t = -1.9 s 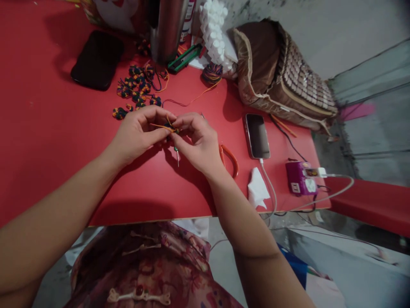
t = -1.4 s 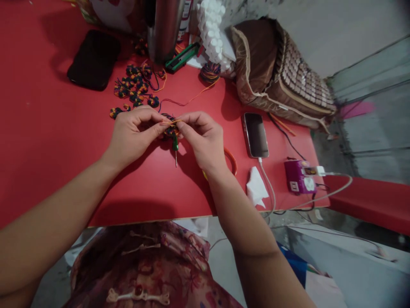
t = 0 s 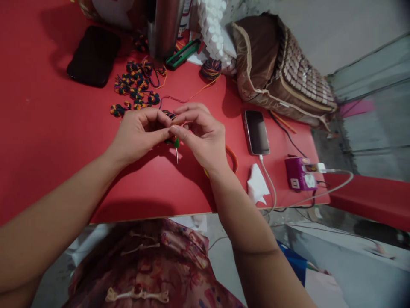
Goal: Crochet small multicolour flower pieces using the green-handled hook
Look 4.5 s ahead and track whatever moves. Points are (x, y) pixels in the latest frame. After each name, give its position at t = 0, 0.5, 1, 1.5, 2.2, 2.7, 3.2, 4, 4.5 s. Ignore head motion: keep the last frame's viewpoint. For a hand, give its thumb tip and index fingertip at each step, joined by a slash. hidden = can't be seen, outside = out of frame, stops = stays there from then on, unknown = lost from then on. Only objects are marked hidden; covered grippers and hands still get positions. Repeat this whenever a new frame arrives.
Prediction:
small multicolour crochet flower: (172, 135) (168, 133) (168, 134) (167, 133) (168, 131) (170, 129) (171, 126) (165, 132) (166, 133)
left hand: (184, 132)/(170, 130) (174, 127)/(163, 123) (174, 128)/(157, 125) (182, 125)/(161, 124) (180, 124)/(161, 123) (181, 121)/(163, 123) (175, 122)/(159, 123) (171, 112)/(155, 121) (174, 120)/(152, 122)
right hand: (168, 126)/(172, 123) (172, 123)/(172, 129) (173, 125)/(173, 129) (168, 123)/(172, 127) (170, 118)/(171, 120) (173, 114)/(178, 124) (186, 113)/(190, 120) (173, 120)/(182, 131) (171, 122)/(181, 132)

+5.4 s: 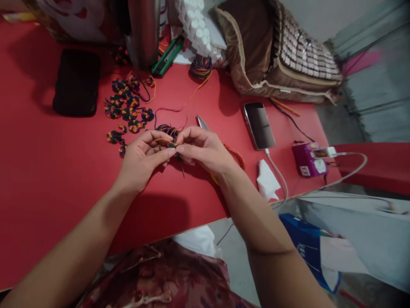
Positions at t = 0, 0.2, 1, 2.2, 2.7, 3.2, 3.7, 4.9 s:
small multicolour crochet flower: (172, 147) (174, 150) (161, 132) (164, 143) (160, 143) (165, 141) (163, 143) (164, 139)
left hand: (183, 154)/(170, 141) (178, 152)/(169, 136) (165, 141)/(157, 120) (166, 146)/(161, 123) (162, 146)/(158, 121) (168, 146)/(157, 135) (167, 141)/(156, 138) (166, 125)/(155, 139)
right hand: (171, 147)/(178, 145) (171, 151)/(179, 148) (156, 141)/(161, 130) (162, 139)/(164, 129) (163, 146)/(168, 138) (166, 138)/(169, 126) (160, 140)/(166, 137) (162, 142)/(173, 139)

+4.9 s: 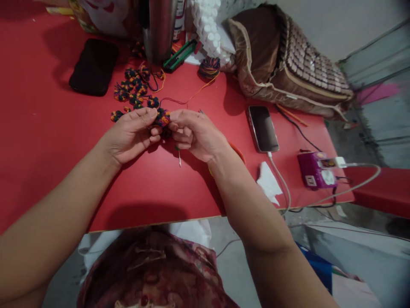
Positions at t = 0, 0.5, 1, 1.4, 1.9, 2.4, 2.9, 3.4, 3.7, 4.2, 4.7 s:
small multicolour crochet flower: (163, 118) (163, 121) (167, 117) (167, 117) (164, 119) (165, 114) (166, 116) (164, 116) (164, 118) (163, 114) (161, 126)
left hand: (167, 106)/(155, 118) (172, 108)/(163, 124) (173, 119)/(162, 125) (172, 118)/(161, 123) (169, 121)/(160, 124) (171, 113)/(160, 122) (166, 104)/(161, 118) (165, 110)/(153, 119) (162, 112)/(159, 119) (163, 116)/(154, 119) (165, 117)/(160, 124)
right hand: (160, 116)/(172, 120) (158, 118)/(174, 126) (161, 101)/(176, 121) (162, 102)/(176, 123) (157, 110)/(179, 126) (153, 108)/(177, 126) (160, 111)/(179, 124) (156, 110)/(175, 124) (154, 106)/(175, 126) (152, 121)/(170, 125) (160, 134)/(171, 132)

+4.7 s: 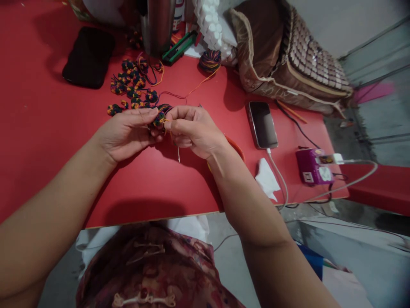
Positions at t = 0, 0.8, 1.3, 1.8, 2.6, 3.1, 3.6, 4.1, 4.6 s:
small multicolour crochet flower: (160, 121) (151, 115) (160, 119) (164, 114) (163, 120) (162, 119) (164, 112) stops
left hand: (164, 111)/(158, 118) (151, 115)/(150, 116) (163, 109)/(162, 121) (166, 114)/(159, 120) (165, 119)/(160, 119) (162, 116)/(159, 111) (162, 111)/(159, 108) (162, 111)/(153, 103) (160, 111)/(154, 110)
right hand: (158, 129)/(170, 126) (148, 110)/(159, 126) (157, 113)/(161, 113) (164, 109)/(171, 116) (163, 117)/(167, 121) (159, 114)/(165, 116) (166, 109)/(164, 113) (164, 106)/(168, 106) (160, 111)/(171, 110)

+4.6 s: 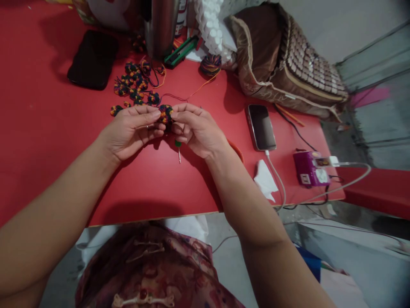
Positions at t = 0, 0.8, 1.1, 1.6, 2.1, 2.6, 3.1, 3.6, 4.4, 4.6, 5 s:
small multicolour crochet flower: (166, 115) (166, 119) (166, 118) (165, 121) (166, 117) (168, 118) (164, 119) (165, 126) (170, 119) (169, 119) (167, 122)
left hand: (162, 113)/(157, 112) (165, 115)/(163, 118) (166, 116)/(158, 116) (165, 119)/(159, 119) (171, 119)/(164, 120) (170, 121)/(162, 120) (168, 108)/(161, 123) (171, 132)/(160, 127) (175, 120)/(165, 124) (173, 120)/(164, 124) (171, 126)/(162, 122)
right hand: (163, 113)/(173, 112) (167, 116)/(168, 112) (167, 113)/(169, 110) (165, 116)/(168, 111) (166, 110)/(167, 109) (171, 114)/(171, 110) (162, 119)/(166, 114) (161, 126)/(169, 126) (168, 108)/(173, 121) (169, 109)/(170, 117) (161, 122)/(167, 115)

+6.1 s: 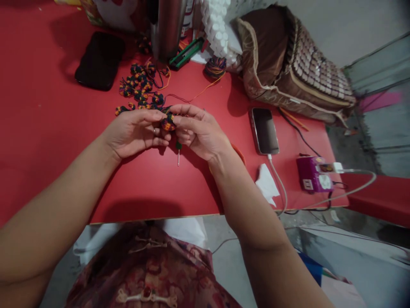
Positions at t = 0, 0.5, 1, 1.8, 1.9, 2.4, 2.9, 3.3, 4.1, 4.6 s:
small multicolour crochet flower: (168, 122) (169, 132) (167, 124) (169, 119) (169, 119) (172, 125) (170, 122) (166, 126) (164, 126) (152, 150)
left hand: (167, 118)/(165, 121) (174, 131)/(162, 130) (167, 121)/(161, 118) (172, 120)/(166, 118) (170, 121)/(163, 118) (173, 125)/(162, 126) (174, 122)/(163, 119) (172, 114)/(159, 123) (168, 120)/(160, 112) (118, 53)/(128, 88)
right hand: (167, 117)/(172, 111) (166, 127)/(169, 119) (168, 120)/(172, 114) (164, 120)/(172, 112) (165, 121)/(173, 116) (167, 128)/(171, 118) (169, 110)/(173, 113) (166, 122)/(171, 117) (157, 132)/(162, 123) (155, 160)/(155, 145)

